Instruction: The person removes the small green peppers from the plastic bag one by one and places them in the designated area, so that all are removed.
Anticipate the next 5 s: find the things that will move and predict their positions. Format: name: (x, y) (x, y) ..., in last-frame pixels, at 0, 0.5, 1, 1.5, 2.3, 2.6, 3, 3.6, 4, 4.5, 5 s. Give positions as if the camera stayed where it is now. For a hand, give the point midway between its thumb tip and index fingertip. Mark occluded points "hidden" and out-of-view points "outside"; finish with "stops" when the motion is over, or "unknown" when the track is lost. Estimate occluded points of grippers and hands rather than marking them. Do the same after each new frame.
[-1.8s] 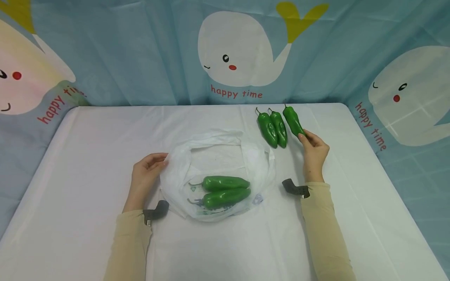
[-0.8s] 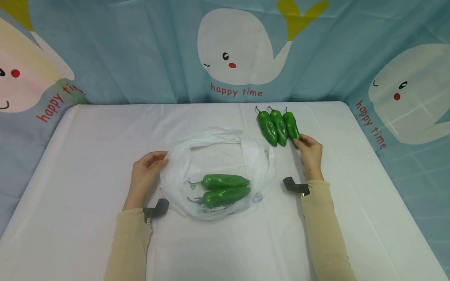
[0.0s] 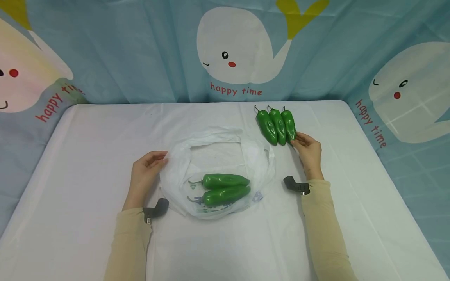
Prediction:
right hand: (291, 136) (290, 136) (290, 136) (287, 136) (289, 136) (294, 134) (291, 130) (269, 139) (260, 144) (250, 150) (241, 157)

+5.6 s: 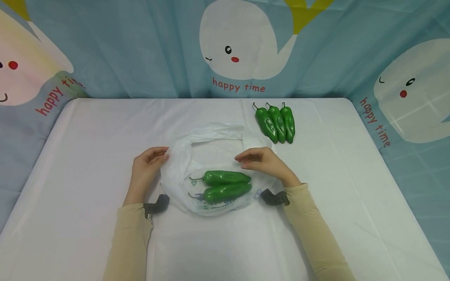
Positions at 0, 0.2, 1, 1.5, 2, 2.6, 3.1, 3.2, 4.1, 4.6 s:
small green pepper: (226, 178) (226, 178) (226, 178) (225, 178) (225, 179) (226, 172) (226, 173) (226, 174) (240, 159) (245, 150)
right hand: (235, 164) (232, 168) (229, 175) (229, 177) (229, 179) (229, 171) (229, 174) (229, 174) (246, 159) (252, 152)

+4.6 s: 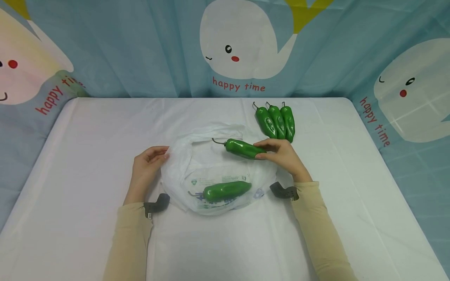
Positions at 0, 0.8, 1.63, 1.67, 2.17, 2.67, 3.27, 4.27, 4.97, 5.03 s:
small green pepper: (245, 150) (253, 139) (263, 130) (264, 130) (269, 126) (277, 124) (282, 123) (293, 121) (301, 122) (301, 122)
right hand: (252, 151) (259, 142) (268, 136) (268, 135) (275, 132) (281, 130) (288, 128) (297, 127) (303, 127) (303, 127)

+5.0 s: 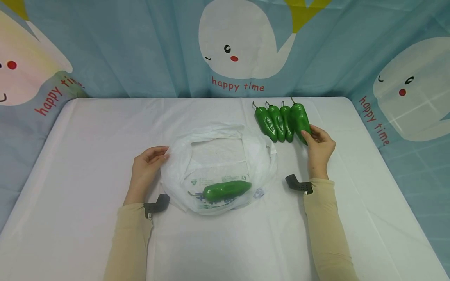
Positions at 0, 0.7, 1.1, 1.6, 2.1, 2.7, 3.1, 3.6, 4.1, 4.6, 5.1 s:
small green pepper: (301, 122) (305, 126) (304, 130) (300, 129) (300, 128) (300, 125) stops
right hand: (303, 126) (307, 129) (306, 132) (301, 134) (302, 137) (301, 139) (301, 137) (301, 135) (301, 135) (305, 134) (298, 132)

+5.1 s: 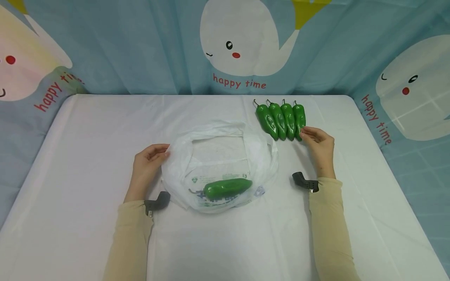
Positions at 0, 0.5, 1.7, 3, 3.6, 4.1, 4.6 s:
right hand: (299, 130) (286, 134) (257, 149) (234, 176) (233, 184) stops

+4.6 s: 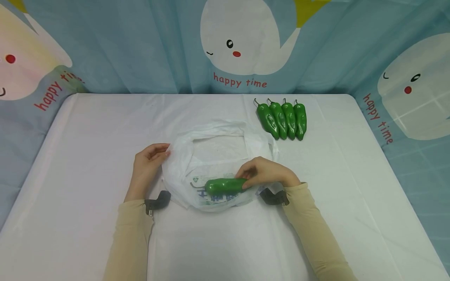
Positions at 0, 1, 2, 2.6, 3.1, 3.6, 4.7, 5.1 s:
small green pepper: (228, 186) (232, 166) (237, 154) (241, 147) (247, 139) (251, 136) (265, 128) (270, 125)
right hand: (236, 186) (240, 170) (245, 160) (248, 154) (254, 147) (258, 144) (270, 136) (274, 135)

